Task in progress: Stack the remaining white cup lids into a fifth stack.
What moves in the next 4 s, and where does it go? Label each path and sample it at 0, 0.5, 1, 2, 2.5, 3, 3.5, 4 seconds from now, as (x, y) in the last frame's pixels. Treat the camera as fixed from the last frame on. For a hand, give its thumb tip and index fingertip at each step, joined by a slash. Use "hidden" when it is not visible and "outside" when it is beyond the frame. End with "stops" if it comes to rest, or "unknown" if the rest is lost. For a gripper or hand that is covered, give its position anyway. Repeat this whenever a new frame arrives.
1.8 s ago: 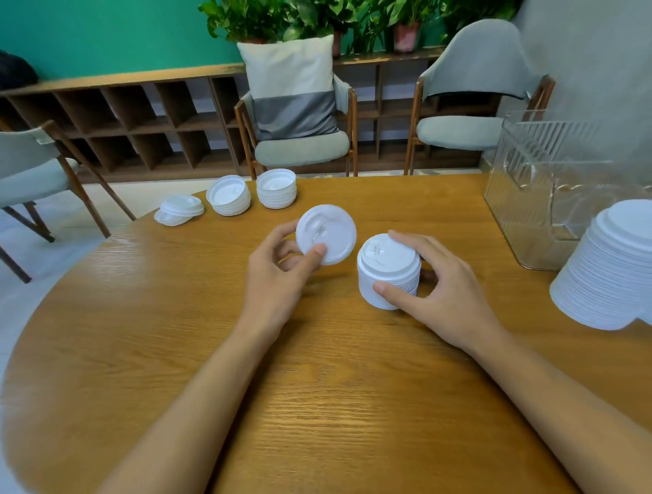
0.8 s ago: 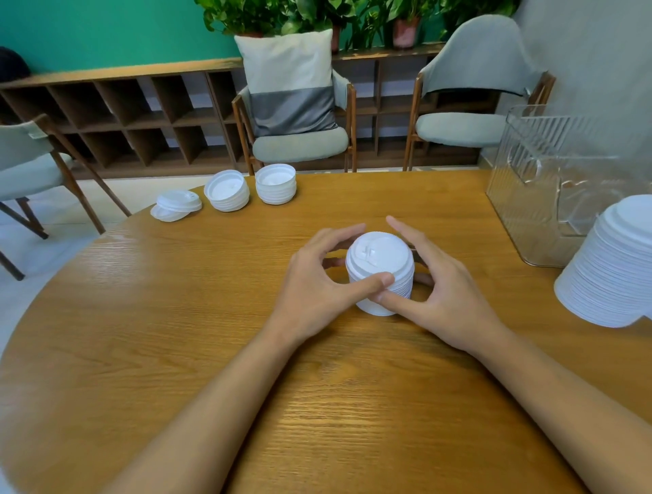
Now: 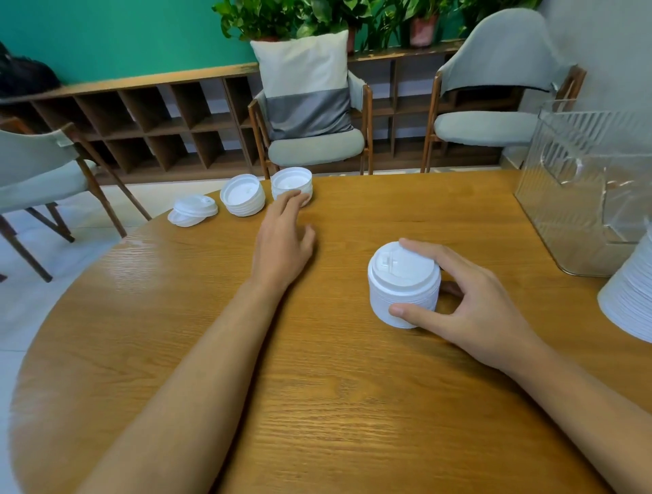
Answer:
short pile of upturned white lids: (292, 184) (294, 183) (317, 227) (323, 237) (327, 245) stops
white cup lid: hidden hidden hidden (365, 224) (388, 263) (402, 269) stops
left hand: (309, 225)/(305, 195) (300, 202)/(296, 189) (322, 248)/(320, 248) (341, 224)/(344, 212) (373, 244)/(381, 245) (399, 296)/(384, 220) (398, 303)/(386, 231) (336, 265)/(335, 256)
right hand: (398, 313)/(400, 244) (397, 314)/(399, 247) (397, 316)/(400, 244) (397, 308)/(410, 230) (394, 310)/(400, 238) (395, 314)/(404, 232) (395, 325)/(397, 251) (396, 325)/(397, 247)

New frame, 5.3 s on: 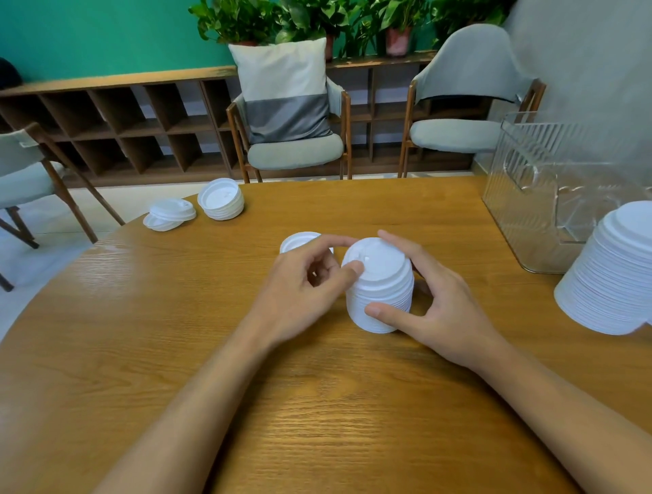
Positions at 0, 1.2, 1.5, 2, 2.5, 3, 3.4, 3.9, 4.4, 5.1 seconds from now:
white cup lid: hidden (304, 248) (311, 248) (327, 231) (366, 254) (376, 265) stops
white cup lid: hidden hidden hidden hidden hidden hidden hidden hidden (315, 251) (335, 236)
left hand: (359, 264)/(362, 250) (309, 269)/(315, 263) (306, 269)/(318, 256) (309, 229)/(314, 207) (336, 244)/(349, 229) (386, 285)/(372, 238) (373, 280)/(370, 238) (326, 268)/(317, 254) (311, 277)/(306, 271) (310, 239)/(324, 213)
right hand: (371, 313)/(378, 235) (372, 318)/(375, 246) (372, 317)/(374, 245) (370, 311)/(375, 247) (368, 309)/(386, 222) (370, 309)/(377, 239) (370, 312)/(376, 242) (371, 316)/(375, 248) (371, 314)/(376, 247) (369, 308)/(385, 228)

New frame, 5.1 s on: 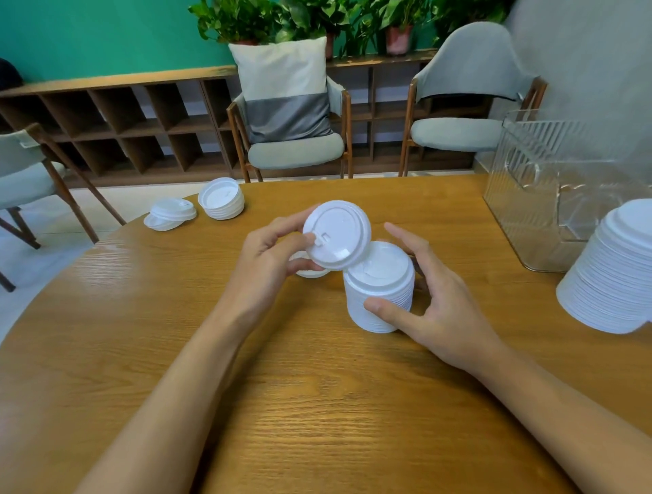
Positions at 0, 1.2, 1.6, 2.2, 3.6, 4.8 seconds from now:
stack of white cup lids: (379, 289) (376, 293) (374, 290) (374, 289) (373, 292) (302, 265)
white cup lid: (336, 235) (373, 267) (374, 267) (374, 267) hidden hidden
white cup lid: hidden (313, 254) (313, 254) (312, 232) (371, 265) (288, 239)
left hand: (311, 239)/(325, 212) (370, 295)/(366, 247) (321, 264)/(316, 249) (305, 247)/(304, 229) (366, 282)/(371, 235) (230, 234)/(230, 217)
right hand: (370, 307)/(386, 226) (368, 312)/(372, 248) (368, 314)/(371, 250) (367, 308)/(371, 250) (369, 311)/(375, 235) (288, 289)/(303, 227)

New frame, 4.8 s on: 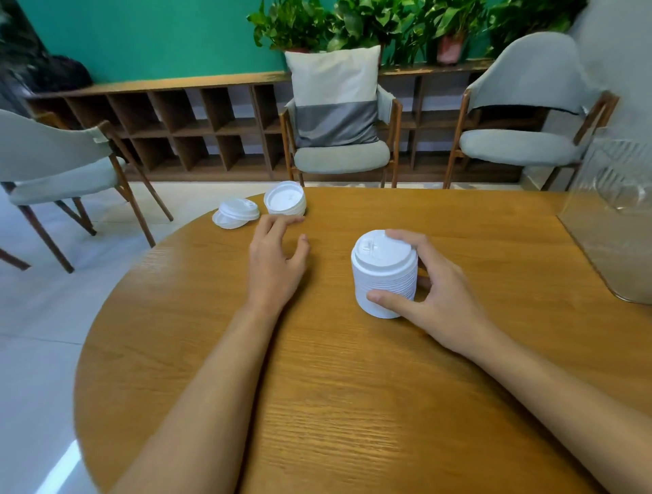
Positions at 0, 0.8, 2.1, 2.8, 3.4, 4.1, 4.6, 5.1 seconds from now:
stack of white cup lids: (384, 275) (376, 270) (445, 302) (438, 306) (438, 305) (437, 304) (449, 307) (441, 308)
short pile of upturned white lids: (285, 200) (297, 211) (371, 259) stops
white cup lid: hidden hidden hidden hidden (347, 242) (391, 238) (446, 261) (464, 274)
left hand: (301, 237)/(302, 221) (294, 228)/(298, 220) (431, 274)/(413, 259) (448, 301)/(424, 253) (332, 268)/(340, 252) (368, 253)/(364, 238) (395, 261)/(397, 232) (426, 297)/(423, 244)
right hand: (370, 297)/(386, 237) (364, 292)/(377, 234) (431, 315)/(440, 252) (426, 333)/(436, 252) (427, 332)/(435, 260) (425, 321)/(435, 260) (430, 314)/(455, 236) (426, 319)/(445, 248)

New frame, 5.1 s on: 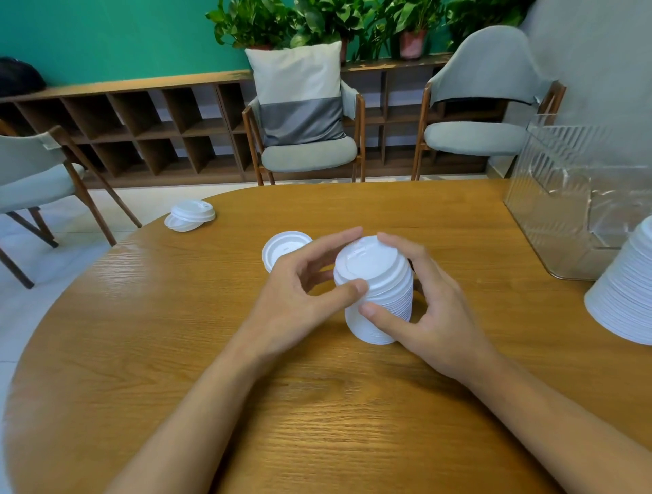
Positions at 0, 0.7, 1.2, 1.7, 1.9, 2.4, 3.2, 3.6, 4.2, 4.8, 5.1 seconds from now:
stack of white cup lids: (377, 297) (377, 294) (376, 294) (393, 288) (391, 289) (385, 301) (380, 303) (378, 301) (377, 299) (383, 294) (383, 294)
white cup lid: (368, 262) (373, 266) (385, 263) (385, 263) (385, 263) hidden hidden hidden hidden hidden hidden
white cup lid: hidden hidden (294, 252) (328, 240) (329, 239) (367, 263) (371, 264) (371, 266) (375, 268) (382, 266) (382, 266)
left hand: (363, 288)/(360, 235) (349, 259)/(352, 237) (296, 273)/(306, 259) (302, 234)/(303, 221) (297, 233)/(307, 229) (346, 255)/(356, 241) (367, 288)/(358, 229) (368, 290)/(364, 236) (393, 296)/(362, 253) (308, 264)/(306, 252) (314, 274)/(315, 261)
right hand: (363, 309)/(380, 238) (365, 316)/(374, 254) (364, 314)/(375, 250) (373, 303)/(394, 247) (376, 304)/(391, 247) (370, 310)/(381, 240) (365, 316)/(387, 232) (365, 315)/(380, 242) (369, 314)/(376, 253) stops

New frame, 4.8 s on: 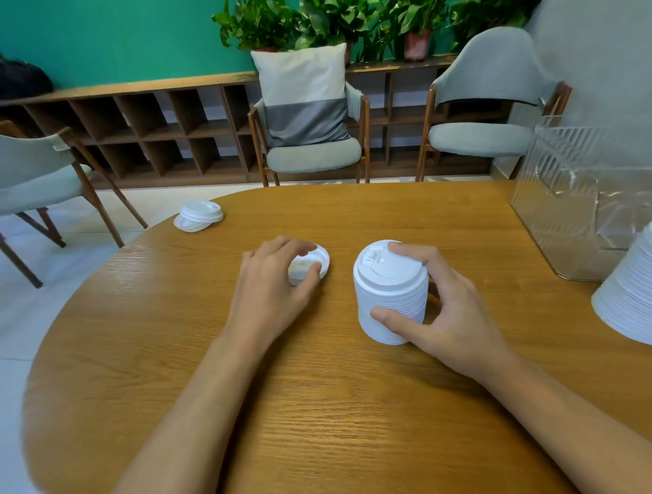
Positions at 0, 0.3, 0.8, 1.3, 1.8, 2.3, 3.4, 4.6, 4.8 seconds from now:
white cup lid: hidden (305, 258) (313, 260) (327, 242) (375, 266) (372, 263) (385, 267) (392, 266) (392, 266)
white cup lid: hidden hidden hidden (305, 259) (305, 259) (305, 259) (305, 259) (313, 263) (320, 261)
left hand: (317, 264)/(314, 252) (322, 274)/(323, 261) (317, 280)/(324, 266) (302, 234)/(307, 219) (348, 253)/(361, 249) (380, 285)/(370, 235) (384, 291)/(373, 234) (310, 284)/(328, 266) (320, 286)/(331, 257)
right hand: (377, 317)/(389, 253) (376, 318)/(389, 253) (377, 317)/(389, 254) (376, 308)/(392, 252) (374, 309)/(387, 238) (376, 312)/(396, 231) (372, 315)/(396, 232) (375, 313)/(391, 251) (373, 314)/(390, 250)

